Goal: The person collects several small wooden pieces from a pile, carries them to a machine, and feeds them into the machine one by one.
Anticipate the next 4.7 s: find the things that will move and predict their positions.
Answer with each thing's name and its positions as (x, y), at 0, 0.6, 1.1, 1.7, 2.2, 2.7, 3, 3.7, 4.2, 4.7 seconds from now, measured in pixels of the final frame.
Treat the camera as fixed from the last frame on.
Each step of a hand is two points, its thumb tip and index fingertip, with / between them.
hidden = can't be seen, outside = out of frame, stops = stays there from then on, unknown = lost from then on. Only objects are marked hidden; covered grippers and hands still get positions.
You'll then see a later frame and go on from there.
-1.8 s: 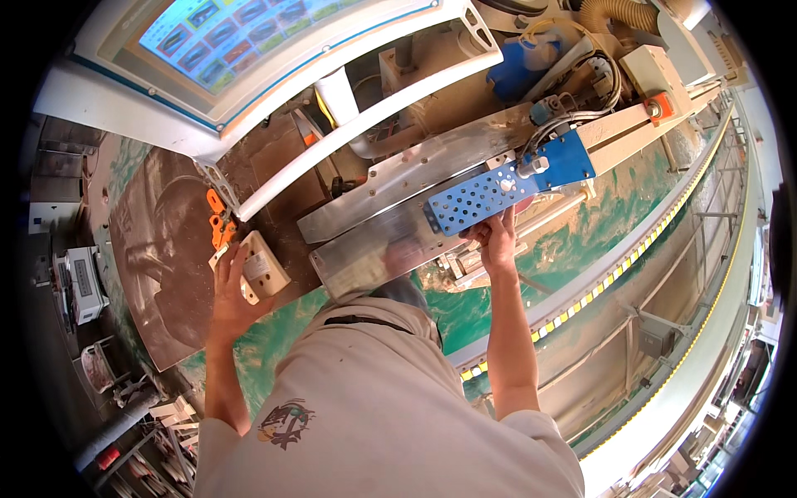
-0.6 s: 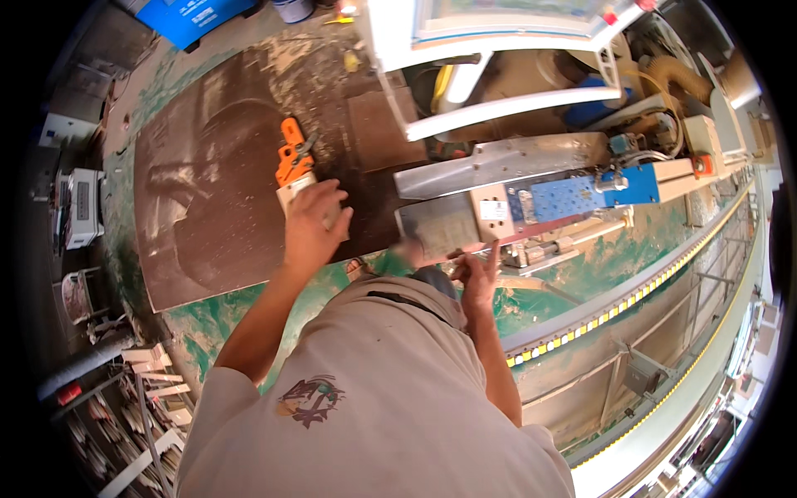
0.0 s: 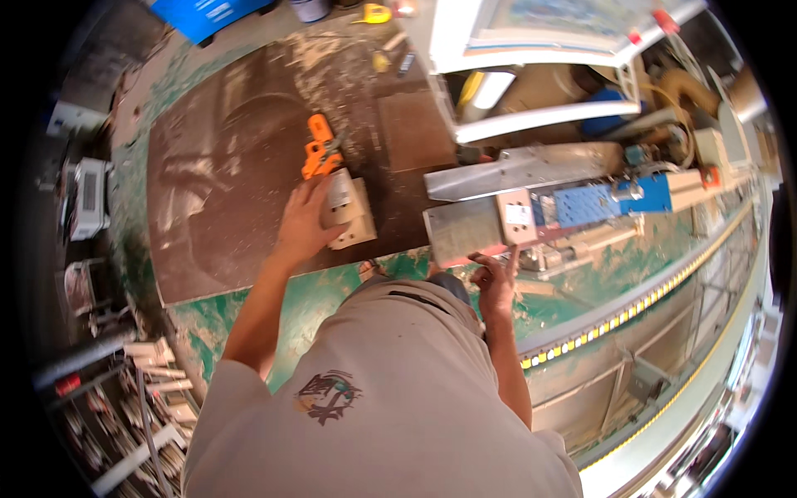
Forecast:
small square wooden block: (517, 217) (529, 212) (569, 192) hidden hidden hidden hidden hidden hidden hidden
small square wooden block: (341, 203) (498, 209) (546, 217) (556, 217) (552, 211) (528, 211) (522, 212) (545, 205) (597, 186) hidden
small square wooden block: (356, 225) (356, 225) (356, 225) (356, 225) (356, 225) (356, 225) (343, 215) (347, 214) (460, 227) (480, 223)
left hand: (342, 227)/(329, 176) (414, 249)/(421, 196) (457, 260)/(471, 216) (463, 258)/(474, 212) (488, 243)/(493, 201) (461, 218)/(458, 192) (340, 224)/(325, 185) (347, 242)/(342, 186) (450, 252)/(464, 202) (474, 249)/(484, 204)
right hand: (488, 260)/(511, 248) (504, 253)/(524, 244) (552, 243)/(566, 232) (597, 230)/(602, 221) (556, 271)/(554, 258) (496, 252)/(514, 236) (493, 252)/(513, 240) (503, 248)/(521, 237) (557, 232)/(563, 215) (598, 225)/(600, 215)

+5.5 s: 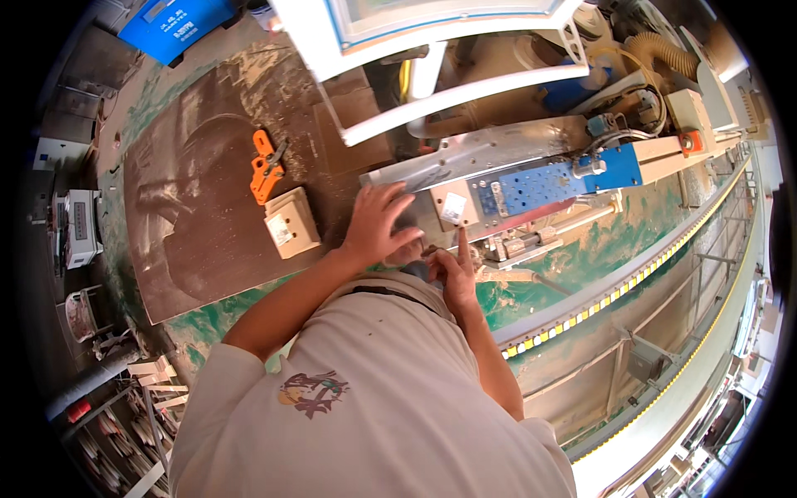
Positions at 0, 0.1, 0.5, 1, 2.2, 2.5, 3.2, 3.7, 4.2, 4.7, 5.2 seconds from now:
small square wooden block: (289, 224) (289, 224) (293, 224) (293, 222) (423, 223) (427, 218) (458, 206) (459, 204) (459, 206) (507, 177) hidden
small square wooden block: hidden hidden hidden hidden (286, 221) (286, 221) (286, 221) (298, 222) (295, 223) (303, 218) (386, 221)
left hand: (415, 231)/(407, 196) (369, 225)/(360, 198) (297, 252)/(281, 205) (299, 254)/(290, 207) (426, 247)/(435, 207) (433, 243)/(441, 206) (335, 220)/(326, 194) (305, 256)/(294, 203) (299, 257)/(294, 204) (316, 246)/(307, 194) (392, 254)/(393, 198)
right hand: (444, 253)/(463, 232) (437, 251)/(461, 231) (430, 254)/(458, 232) (426, 254)/(453, 235) (553, 207)/(557, 187) (556, 238)/(556, 227) (435, 251)/(461, 233) (427, 252)/(458, 237) (429, 253)/(456, 235) (490, 231)/(501, 211) (546, 211)/(551, 191)

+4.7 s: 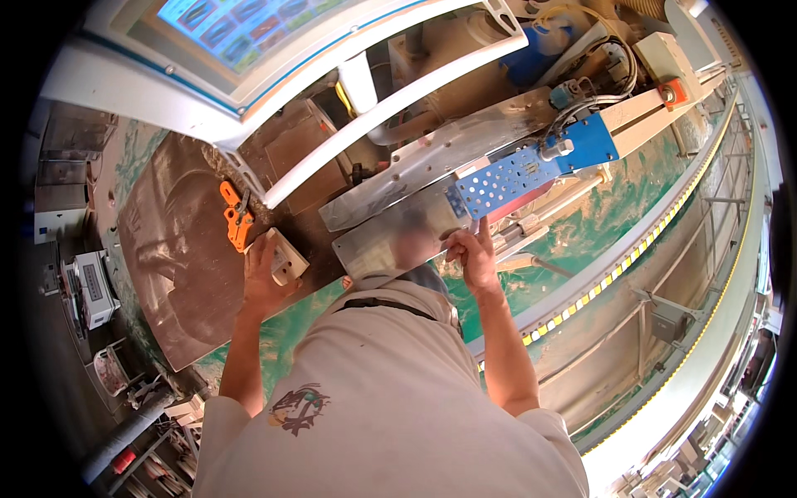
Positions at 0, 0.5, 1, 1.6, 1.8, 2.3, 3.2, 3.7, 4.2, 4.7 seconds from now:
small square wooden block: (280, 258) (355, 247) (415, 226) (437, 211) (443, 210) (440, 212) (483, 168) hidden hidden hidden
small square wooden block: hidden (276, 256) (276, 256) (276, 256) (276, 256) (276, 256) (276, 256) (276, 256) (288, 250) (320, 278)
left hand: (296, 281)/(276, 237) (365, 278)/(354, 225) (423, 261)/(419, 217) (328, 254)/(319, 237) (288, 283)/(273, 263) (289, 290)/(270, 263) (293, 274)/(278, 242) (292, 273)/(275, 240) (299, 283)/(281, 252) (329, 312)/(310, 278)
right hand: (461, 234)/(474, 209) (521, 200)/(524, 176) (527, 233)/(524, 220) (434, 266)/(453, 242) (425, 264)/(454, 240) (423, 265)/(452, 239) (480, 234)/(498, 214) (534, 201)/(543, 186) (534, 225)/(531, 210) (380, 288)/(377, 288)

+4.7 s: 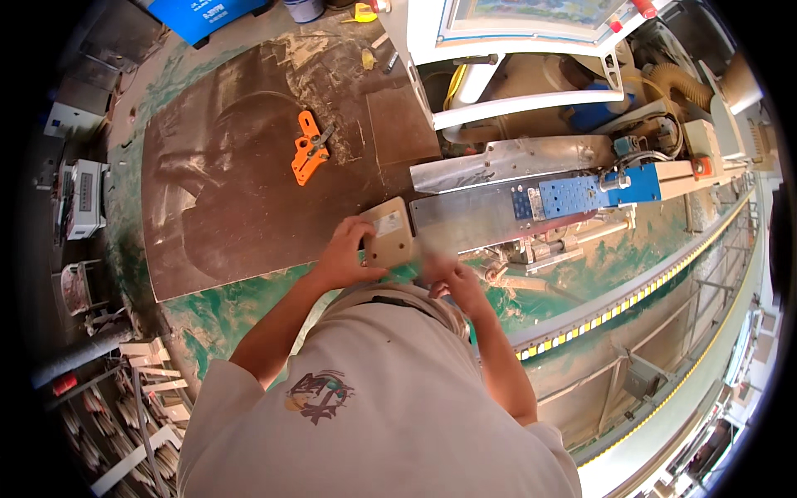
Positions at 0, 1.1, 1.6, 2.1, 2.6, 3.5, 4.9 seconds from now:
small square wooden block: (387, 233) (489, 203) (490, 204) (513, 198) (561, 201) hidden hidden
left hand: (383, 271)/(374, 231) (474, 230)/(480, 239) (468, 226)/(476, 236) (500, 224)/(507, 236) (553, 213)/(560, 222) (591, 337)/(583, 345) (419, 464)/(424, 458)
right hand: (441, 260)/(431, 262) (498, 251)/(505, 229) (495, 247)/(506, 228) (517, 245)/(527, 225) (569, 231)/(571, 212) (574, 387)/(575, 378) outside

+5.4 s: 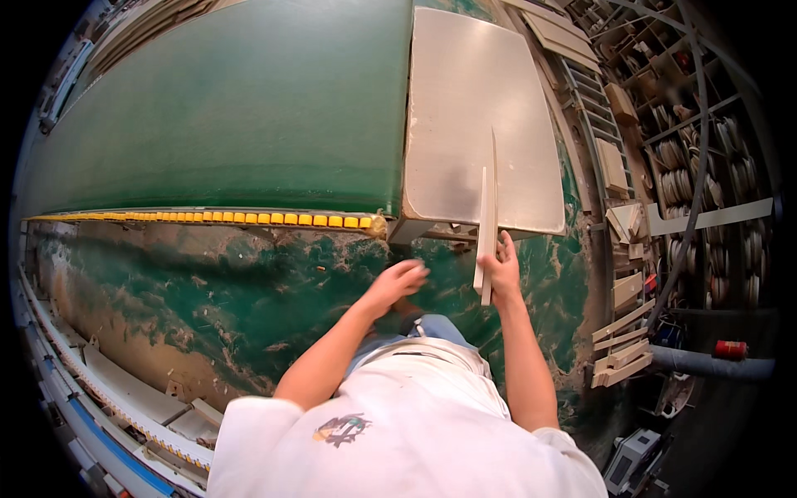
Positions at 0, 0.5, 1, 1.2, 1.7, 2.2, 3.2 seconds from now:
longer narrow wooden board: (489, 218) (595, 236) (637, 203) (646, 182) (627, 74) (579, 21) outside
shorter wooden board with paired holes: (481, 233) (573, 242) (622, 196) (632, 175) (634, 109) (590, 40) outside
left hand: (416, 269)/(420, 266) (575, 244)/(570, 243) (626, 190)/(623, 199) (636, 167)/(634, 177) (635, 114)/(625, 106) (599, 43)/(589, 42) outside
right hand: (479, 254)/(501, 230) (580, 293)/(607, 270) (644, 215)/(640, 208) (652, 187)/(647, 183) (638, 124)/(635, 114) (593, 63)/(599, 48) outside

